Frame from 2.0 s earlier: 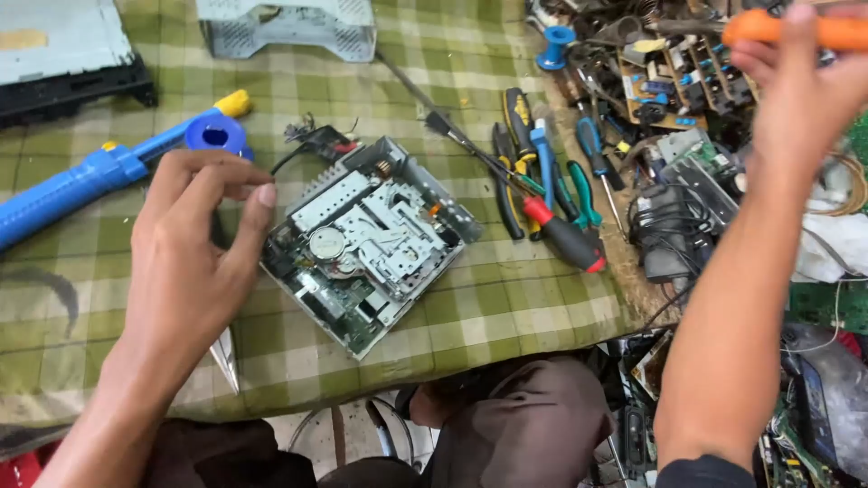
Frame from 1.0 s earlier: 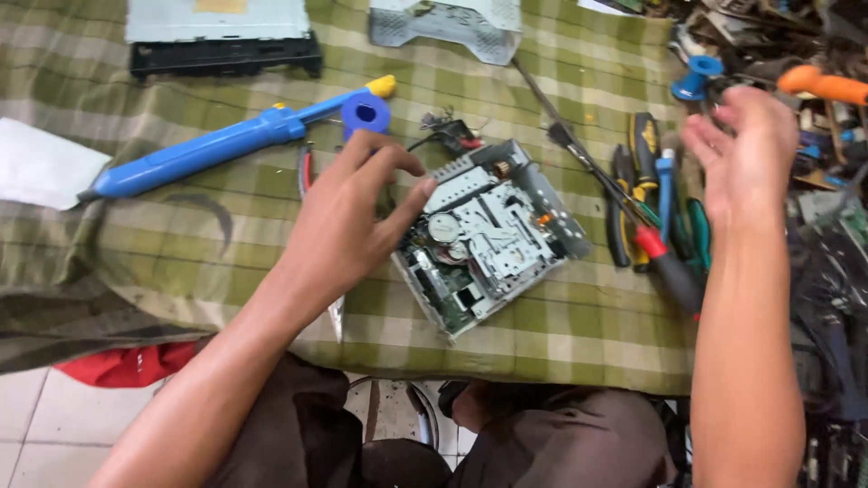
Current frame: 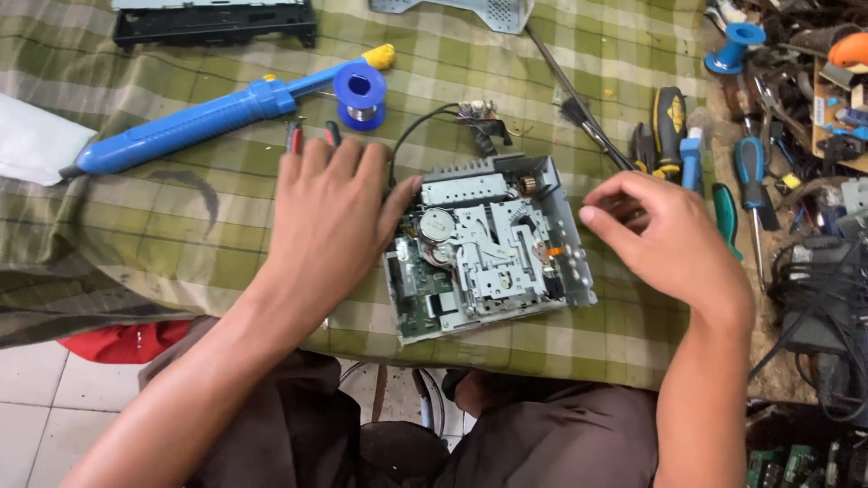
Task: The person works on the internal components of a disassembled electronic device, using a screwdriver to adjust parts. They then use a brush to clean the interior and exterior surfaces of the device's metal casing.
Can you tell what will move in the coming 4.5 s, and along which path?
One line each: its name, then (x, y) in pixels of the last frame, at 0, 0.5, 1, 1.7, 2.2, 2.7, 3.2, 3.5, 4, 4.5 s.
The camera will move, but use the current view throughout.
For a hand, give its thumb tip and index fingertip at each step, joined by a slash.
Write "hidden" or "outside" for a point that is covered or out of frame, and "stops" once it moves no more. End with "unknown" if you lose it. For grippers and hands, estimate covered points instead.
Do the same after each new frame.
left hand: (419, 182)/(376, 166) (399, 171)/(362, 207) (377, 155)/(356, 181) (386, 172)/(359, 179) (387, 175)/(359, 176) (386, 176)/(360, 173) (415, 222)/(406, 217) (422, 229)/(414, 218) (394, 184)/(392, 156) (400, 171)/(388, 138)
right hand: (587, 215)/(584, 213) (576, 220)/(578, 226) (566, 201)/(570, 197) (446, 241)/(446, 224) (446, 234)/(441, 220) (455, 228)/(438, 214) (514, 197)/(505, 182) (508, 202)/(500, 182) (567, 173)/(565, 170) (605, 181)/(604, 165)

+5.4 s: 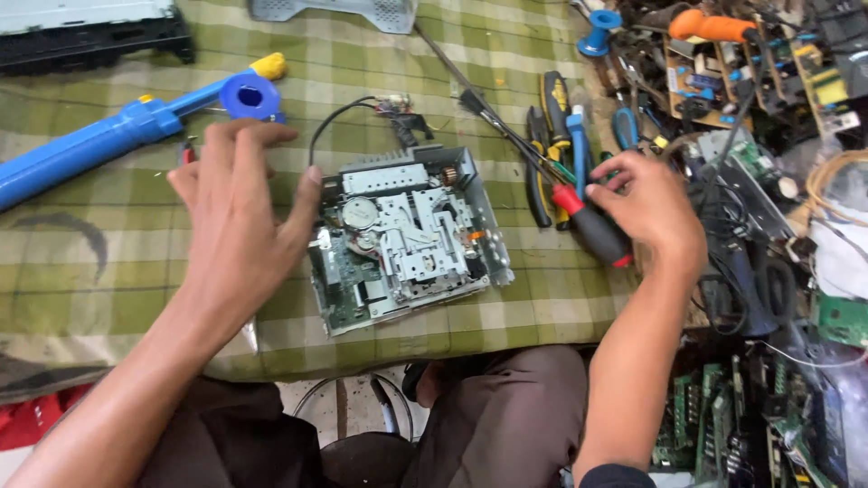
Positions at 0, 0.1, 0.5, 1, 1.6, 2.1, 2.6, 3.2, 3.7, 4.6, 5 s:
thin green-handled screwdriver: (537, 156) (537, 156) (553, 155) (455, 177) (464, 194) (460, 204) (447, 209) (441, 209) (452, 185) (432, 185) (428, 191)
left hand: (316, 174)/(289, 136) (311, 174)/(286, 137) (321, 178)/(295, 148) (309, 179)/(288, 141) (311, 180)/(291, 144) (311, 181)/(291, 148) stops
right hand: (590, 190)/(595, 182) (584, 181)/(581, 173) (585, 135)/(597, 129) (434, 165)/(464, 165) (447, 186)/(476, 188) (438, 200)/(469, 201) (420, 199)/(457, 200) (415, 200)/(452, 201) (429, 181)/(472, 185) (406, 183)/(447, 186) (400, 191)/(441, 191)

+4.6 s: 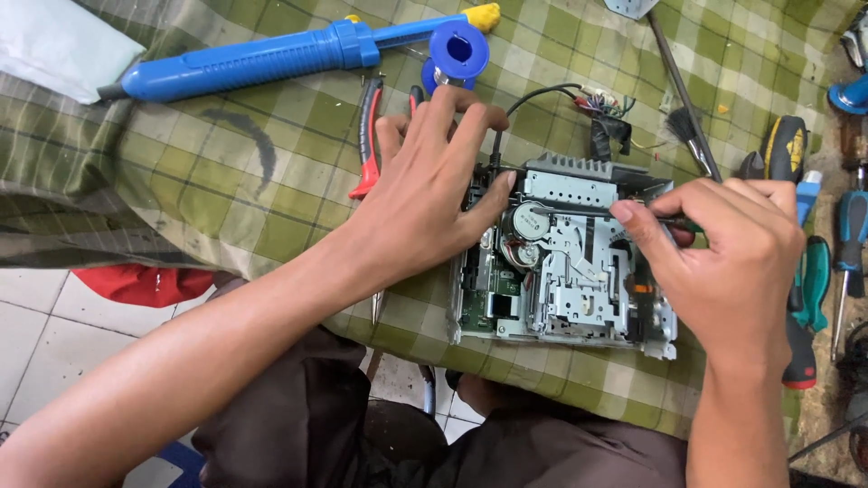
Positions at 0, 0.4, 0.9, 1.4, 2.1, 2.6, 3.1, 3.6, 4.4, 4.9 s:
thin green-handled screwdriver: (617, 214) (610, 219) (614, 232) (620, 235) (616, 244) (619, 241) (613, 241) (617, 245) (635, 242) (614, 246)
left hand: (508, 175)/(498, 139) (506, 175)/(497, 135) (506, 175)/(497, 137) (508, 175)/(499, 135) (507, 178)/(498, 138) (507, 179)/(495, 142) (509, 177)/(502, 140) (509, 175)/(501, 141) (513, 178)/(505, 139) (518, 228)/(521, 145)
right hand: (611, 211)/(652, 230) (600, 219)/(640, 231) (610, 228)/(642, 235) (616, 230)/(661, 245) (605, 240)/(650, 248) (612, 236)/(655, 244) (604, 233)/(651, 246) (611, 240)/(671, 255) (630, 250)/(682, 248) (603, 248)/(662, 251)

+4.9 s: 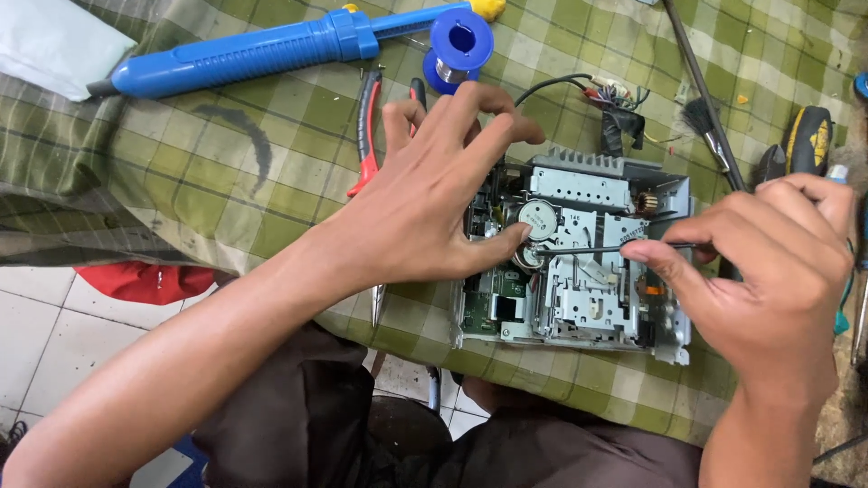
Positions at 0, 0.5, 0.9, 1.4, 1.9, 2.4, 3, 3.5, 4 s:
thin green-handled screwdriver: (625, 248) (632, 241) (636, 241) (628, 241) (625, 241) (622, 241) (632, 245) (620, 250) (693, 225)
right hand: (613, 251)/(677, 253) (619, 243)/(680, 242) (628, 243)/(679, 244) (622, 241)/(679, 244) (614, 241)/(676, 243) (616, 245)/(677, 244) (632, 244)/(682, 241) (611, 244)/(664, 254) (690, 221)/(734, 234)

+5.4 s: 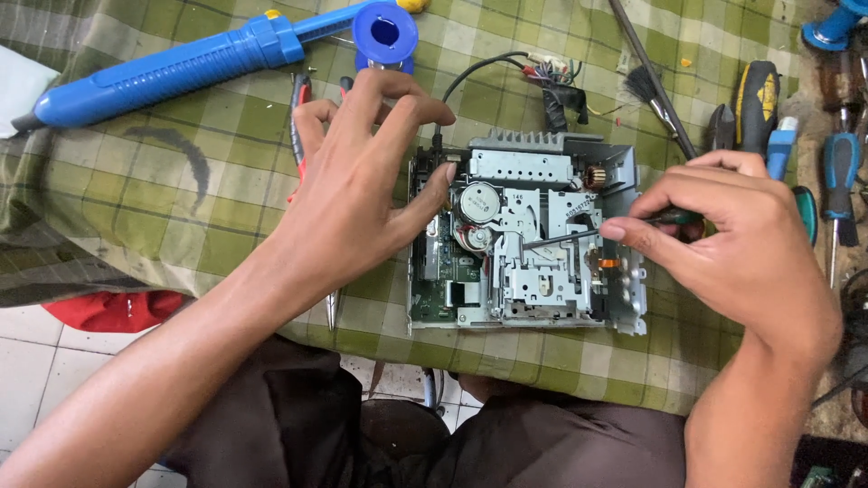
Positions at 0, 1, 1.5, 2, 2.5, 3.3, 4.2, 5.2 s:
thin green-handled screwdriver: (609, 230) (604, 229) (597, 231) (603, 234) (600, 243) (731, 130) (654, 130) (654, 130)
wide blue-handled paintbrush: hidden hidden hidden hidden hidden hidden outside (580, 371)
left hand: (444, 165)/(443, 121) (447, 168)/(446, 125) (447, 169)/(446, 126) (444, 170)/(443, 127) (443, 167)/(445, 129) (456, 169)/(456, 118) (447, 178)/(441, 132) (432, 169)/(427, 136)
right hand: (602, 237)/(627, 235) (596, 236)/(620, 229) (585, 236)/(616, 232) (587, 230)/(634, 234) (581, 241)/(626, 244) (756, 125)/(767, 136) outside (551, 385)/(557, 373)

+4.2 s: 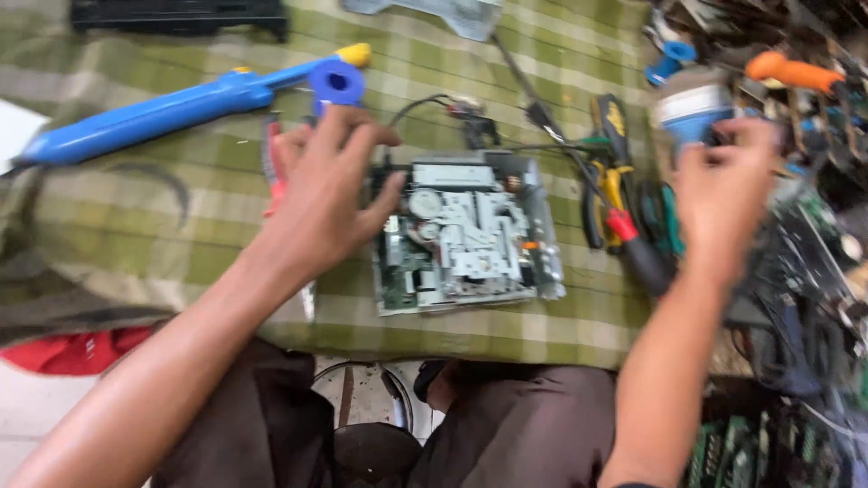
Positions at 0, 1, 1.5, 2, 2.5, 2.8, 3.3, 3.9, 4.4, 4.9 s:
wide blue-handled paintbrush: (705, 131) (512, 291) (594, 251) (505, 283) (469, 289) (466, 294) (567, 286) (569, 287) (529, 292) (612, 233)
left hand: (403, 179)/(396, 147) (391, 174)/(385, 150) (408, 267)/(403, 269) (404, 291)/(393, 262) (403, 289)/(389, 264) (405, 289)/(393, 266) (408, 279)/(405, 253) (419, 272)/(412, 265) (419, 274)/(408, 267) (425, 275)/(419, 241)
right hand: (699, 154)/(720, 130) (493, 304)/(497, 298) (630, 279)/(631, 259) (502, 297)/(514, 293) (445, 290)/(457, 297) (441, 303)/(452, 302) (600, 304)/(592, 291) (555, 288)/(562, 275) (502, 289)/(515, 295) (606, 218)/(618, 226)

